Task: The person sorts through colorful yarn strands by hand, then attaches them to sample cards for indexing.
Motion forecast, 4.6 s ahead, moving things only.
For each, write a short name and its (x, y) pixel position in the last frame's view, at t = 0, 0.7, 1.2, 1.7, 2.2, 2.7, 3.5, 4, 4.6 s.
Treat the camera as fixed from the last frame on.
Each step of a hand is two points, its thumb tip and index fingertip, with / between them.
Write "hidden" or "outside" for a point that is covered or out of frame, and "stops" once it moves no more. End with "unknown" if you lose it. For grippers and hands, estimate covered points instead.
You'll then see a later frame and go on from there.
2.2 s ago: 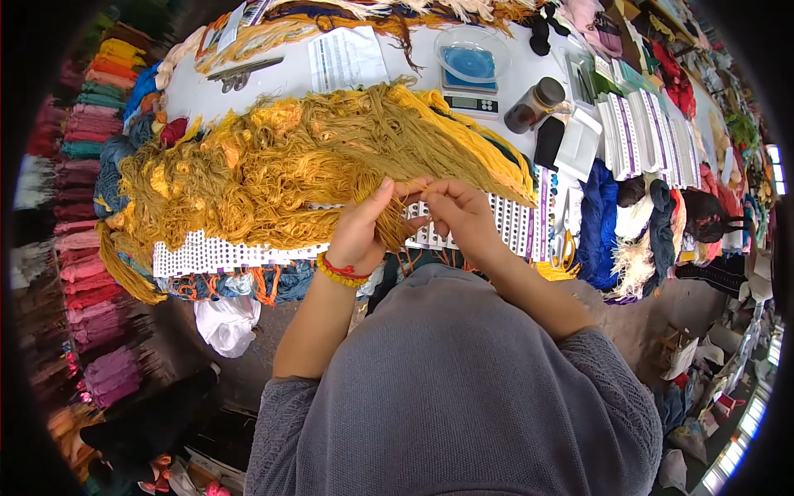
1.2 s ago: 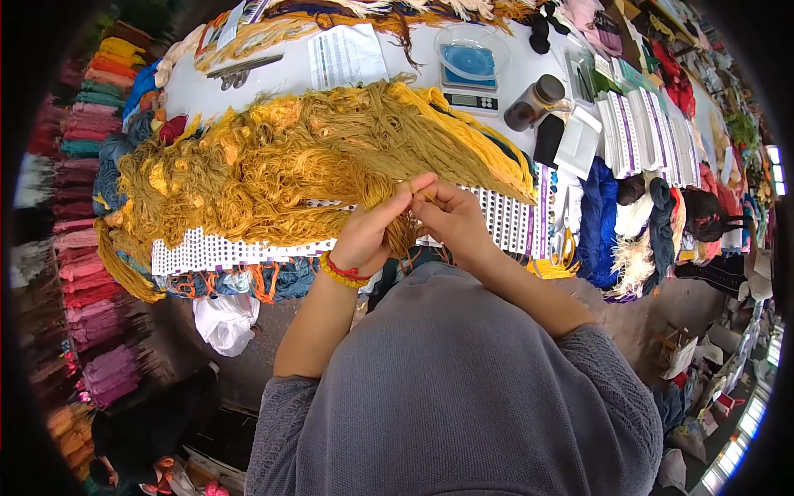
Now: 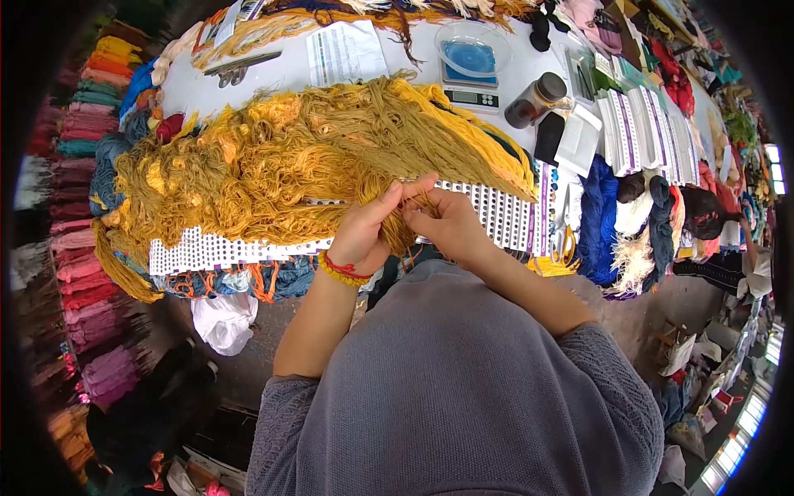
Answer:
mustard yellow yarn bundle: (387, 205) (362, 191) (288, 189) (242, 175) (334, 175) (342, 177) (339, 171) (334, 173) (249, 183)
left hand: (396, 181)/(433, 181) (380, 186)/(404, 183) (241, 184)/(242, 193) (291, 158)/(298, 156) (398, 184)/(401, 188) (401, 183)/(404, 186) (389, 179)/(389, 186) (369, 177)/(374, 185) (228, 147)/(229, 156)
right hand: (408, 216)/(403, 213) (411, 217)/(413, 223) (483, 139)/(480, 147) (504, 172)/(502, 170) (414, 186)/(416, 181) (410, 182)/(417, 176) (416, 189)/(422, 184) (397, 192)/(412, 177) (404, 189)/(413, 178)

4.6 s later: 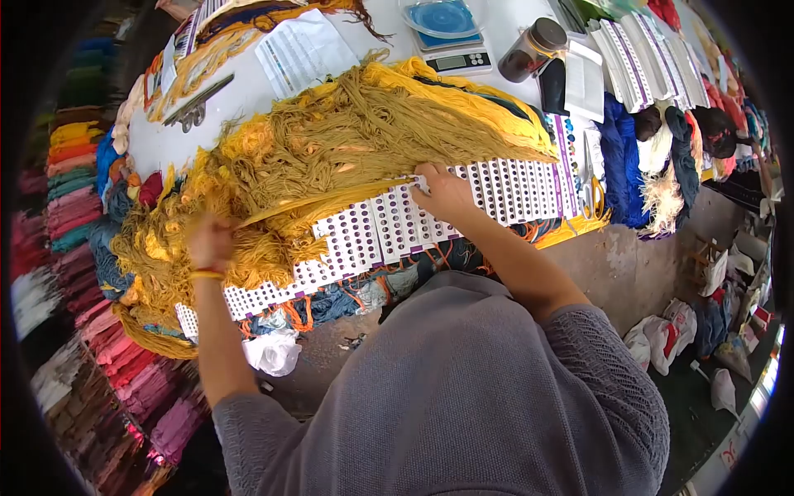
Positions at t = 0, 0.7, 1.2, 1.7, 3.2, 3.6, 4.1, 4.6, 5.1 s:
mustard yellow yarn bundle: (248, 236) (321, 196) (339, 184) (348, 182) (402, 214) (358, 228) (574, 22) (421, 249) (494, 433)
left hand: (211, 209)/(216, 216) (391, 185)/(394, 195) (410, 177)/(406, 186) (407, 184)/(409, 189) (463, 212)/(464, 188) (347, 234)/(359, 221) (174, 215)/(171, 201) (227, 265)/(231, 257) (251, 206)/(251, 193)
right hand: (417, 190)/(422, 174) (415, 182)/(416, 176) (421, 183)/(424, 176) (422, 181)/(422, 173) (437, 257)/(438, 227) (366, 273)/(369, 268) unknown

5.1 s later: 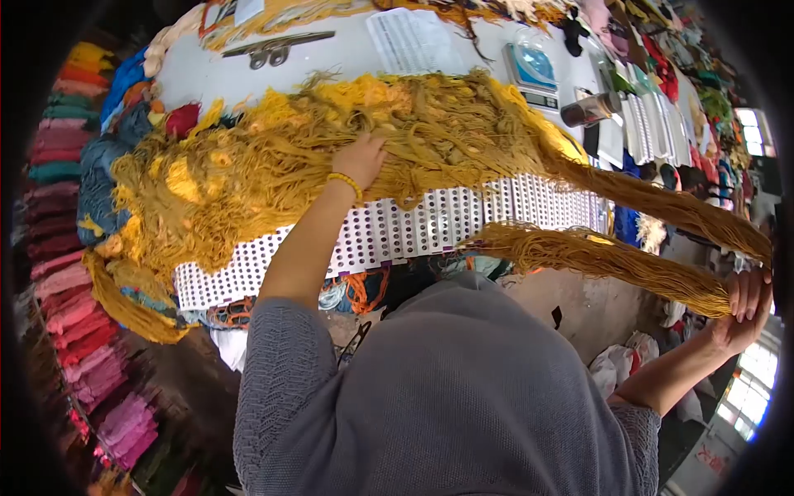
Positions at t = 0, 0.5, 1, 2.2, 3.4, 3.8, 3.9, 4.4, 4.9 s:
mustard yellow yarn bundle: (695, 254) (697, 256) (525, 226) (378, 215) (660, 109) (586, 95) (594, 143) (654, 231) (673, 212)
left hand: (381, 151)/(379, 139) (307, 95)/(312, 97) (550, 242)/(564, 251) (204, 235)/(274, 250) unknown
right hand: (769, 284)/(765, 286) (761, 275)/(758, 271) (532, 293)/(531, 267) (602, 113)/(595, 114) (685, 158)/(682, 163) (696, 153)/(690, 152) (696, 152)/(690, 152) (722, 138)/(711, 136) (676, 188)/(661, 185)

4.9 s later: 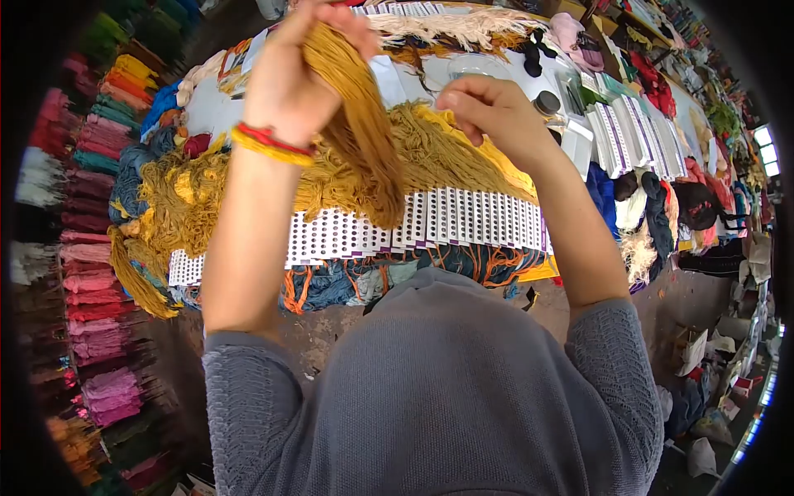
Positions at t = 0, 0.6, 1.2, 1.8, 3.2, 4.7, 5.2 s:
mustard yellow yarn bundle: (360, 112) (312, 100) (388, 187) (390, 179) (390, 168) (400, 183) (407, 188)
right hand: (446, 102)/(441, 112) (432, 138)/(424, 145) (446, 164)/(443, 163) (431, 179)/(426, 181) (431, 180)/(428, 183) (453, 170)/(442, 170) (442, 171)/(435, 170)

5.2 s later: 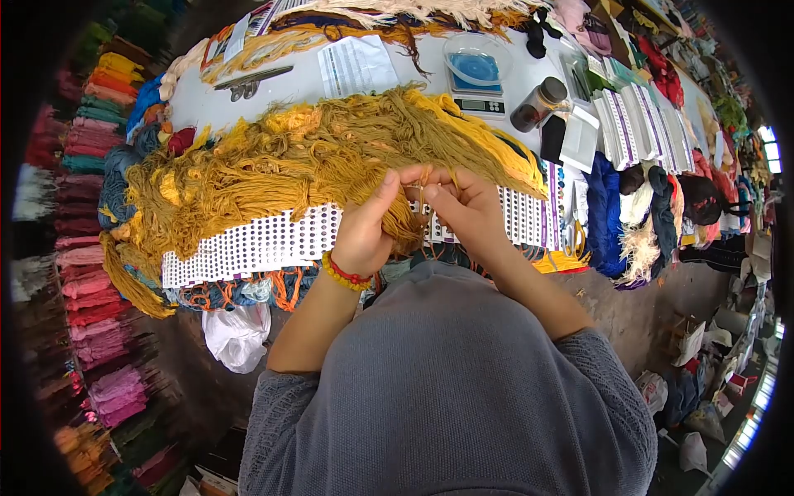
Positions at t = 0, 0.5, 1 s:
left hand: (384, 171)/(421, 169) (402, 178)/(425, 175) (395, 179)/(422, 173)
right hand: (431, 190)/(424, 187) (441, 178)/(432, 162) (430, 187)/(430, 186)

